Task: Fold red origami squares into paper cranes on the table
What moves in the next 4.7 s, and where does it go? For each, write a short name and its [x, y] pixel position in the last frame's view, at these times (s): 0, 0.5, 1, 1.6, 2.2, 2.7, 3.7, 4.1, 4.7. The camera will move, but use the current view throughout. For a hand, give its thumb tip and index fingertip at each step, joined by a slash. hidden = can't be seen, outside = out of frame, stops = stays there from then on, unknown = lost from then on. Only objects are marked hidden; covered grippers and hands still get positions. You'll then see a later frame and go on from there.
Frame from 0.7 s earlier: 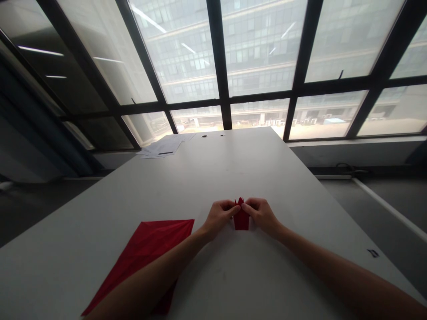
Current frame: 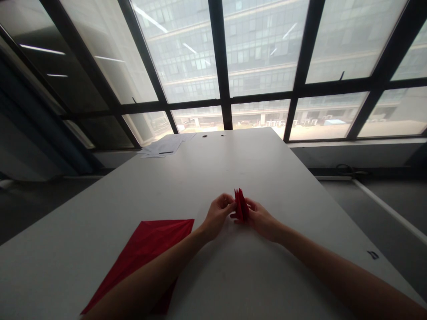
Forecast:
red origami paper crane: [241, 207] [242, 205] [241, 210] [242, 207] [242, 208] [241, 210] [242, 208] [244, 204] [241, 198]
left hand: [237, 202]/[233, 204] [235, 199]/[238, 197] [235, 200]/[235, 194] [238, 204]/[233, 204] [237, 202]/[237, 196] [240, 204]/[240, 206] [239, 202]/[238, 206] [242, 206]/[242, 203] [241, 205]/[243, 204]
right hand: [241, 206]/[235, 201] [242, 205]/[241, 204] [240, 210]/[237, 205] [241, 209]/[241, 207] [240, 209]/[239, 206] [240, 208]/[239, 208] [242, 206]/[239, 205] [244, 203]/[241, 201] [243, 202]/[249, 197]

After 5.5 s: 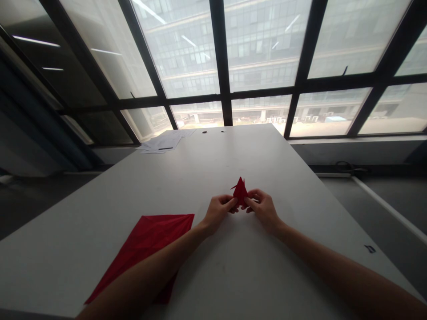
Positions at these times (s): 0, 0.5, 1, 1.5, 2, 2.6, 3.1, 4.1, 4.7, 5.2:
red origami paper crane: [240, 194] [240, 193] [240, 197] [240, 196] [241, 199] [241, 203] [240, 204] [240, 201] [240, 205] [241, 205]
left hand: [239, 198]/[240, 201] [231, 191]/[239, 202] [238, 200]/[240, 199] [239, 202]/[236, 194] [240, 201]/[240, 196] [240, 202]/[241, 200] [240, 201]/[240, 203] [241, 201]/[240, 200] [241, 201]/[241, 202] [238, 198]/[238, 200]

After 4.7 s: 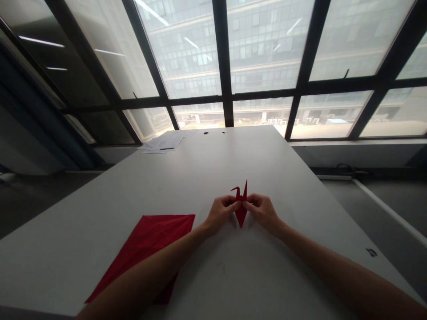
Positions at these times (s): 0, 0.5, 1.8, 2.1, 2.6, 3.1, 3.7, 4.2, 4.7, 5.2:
red origami paper crane: [241, 206] [242, 206] [233, 164] [230, 173] stops
red origami paper square: [152, 248] [152, 248] [152, 248] [152, 248] [152, 248] [152, 248] [151, 256] [187, 234] [241, 222] [248, 210]
left hand: [242, 202]/[242, 203] [239, 199]/[239, 201] [224, 191]/[225, 187] [225, 192]/[228, 189] [224, 190]/[229, 189] [201, 177]/[206, 176] [151, 225]/[158, 214] [172, 235]/[178, 218] [217, 226]/[223, 204] [250, 223]/[249, 197]
right hand: [242, 203]/[242, 204] [244, 200]/[244, 202] [238, 156]/[238, 156] [232, 167]/[234, 167] [240, 171]/[238, 170] [187, 233]/[184, 225] [186, 220]/[188, 219] [213, 202]/[213, 196] [260, 196]/[258, 191] [249, 210]/[248, 193]

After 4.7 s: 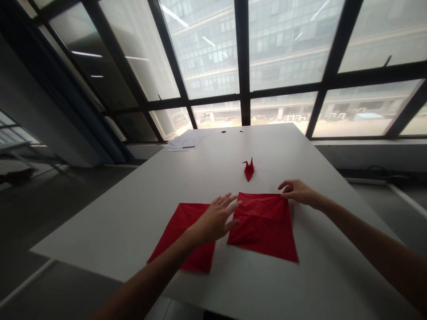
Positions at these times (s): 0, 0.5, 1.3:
red origami paper square: [263, 220] [273, 207] [272, 209]
left hand: [240, 222]/[245, 202] [271, 222]/[270, 197] [268, 229]/[269, 202]
right hand: [281, 196]/[278, 191] [270, 209]/[268, 192] [274, 217]/[274, 196]

